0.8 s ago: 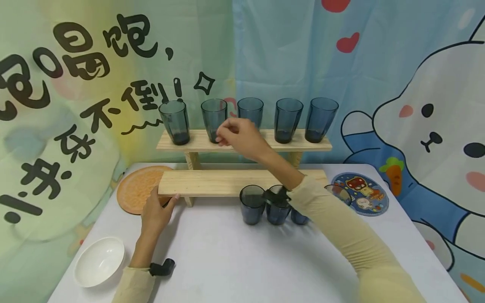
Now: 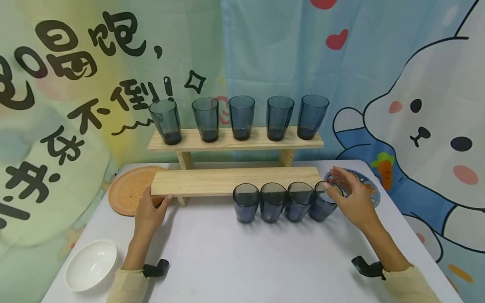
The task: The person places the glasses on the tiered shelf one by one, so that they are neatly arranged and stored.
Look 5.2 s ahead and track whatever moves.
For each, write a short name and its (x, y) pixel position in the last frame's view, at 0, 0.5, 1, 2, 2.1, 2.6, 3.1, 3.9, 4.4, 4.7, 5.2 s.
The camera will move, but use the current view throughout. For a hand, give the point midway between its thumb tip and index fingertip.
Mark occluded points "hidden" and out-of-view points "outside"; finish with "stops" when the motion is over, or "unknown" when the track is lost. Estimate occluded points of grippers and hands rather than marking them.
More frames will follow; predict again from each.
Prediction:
dark blue glass: (324, 201) (324, 200) (325, 201) (336, 173) (333, 168) (318, 164) stops
right hand: (332, 174) (332, 190) (330, 192) (343, 163) (341, 159) (326, 153) (321, 152) (330, 149) (321, 175) (308, 188) (303, 192)

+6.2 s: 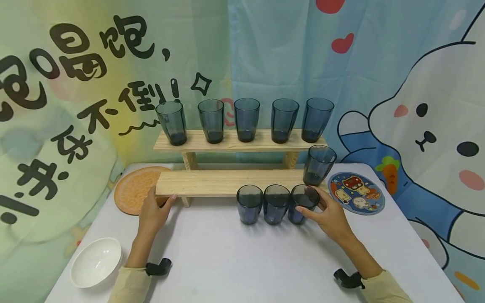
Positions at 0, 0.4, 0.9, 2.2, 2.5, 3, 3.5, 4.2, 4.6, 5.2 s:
dark blue glass: (302, 205) (310, 194) (302, 170) (282, 166) stops
dark blue glass: (276, 205) (276, 205) (276, 205) (276, 205) (276, 205) (276, 205) (276, 205) (276, 204) (276, 204) (282, 181)
right hand: (307, 194) (316, 182) (306, 159) (287, 153) (289, 154) (294, 167) (282, 191) (279, 194) (279, 193) (284, 169)

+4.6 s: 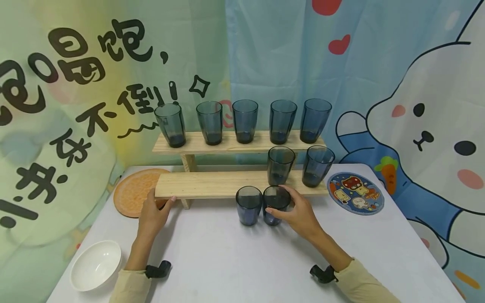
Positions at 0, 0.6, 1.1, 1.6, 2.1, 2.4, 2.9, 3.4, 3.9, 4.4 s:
dark blue glass: (275, 205) (281, 182) (256, 157) (242, 164) stops
right hand: (278, 194) (283, 170) (260, 146) (246, 151) (243, 154) (243, 154) (244, 153) (247, 154) (256, 168) (255, 193)

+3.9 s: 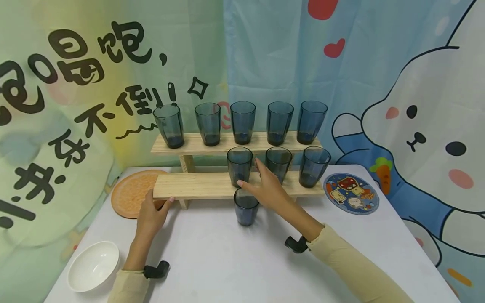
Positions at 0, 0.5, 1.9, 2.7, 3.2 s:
dark blue glass: (246, 206) (246, 206) (237, 201) (202, 176) (196, 170)
right hand: (254, 168) (253, 193) (242, 190) (208, 165) (201, 159)

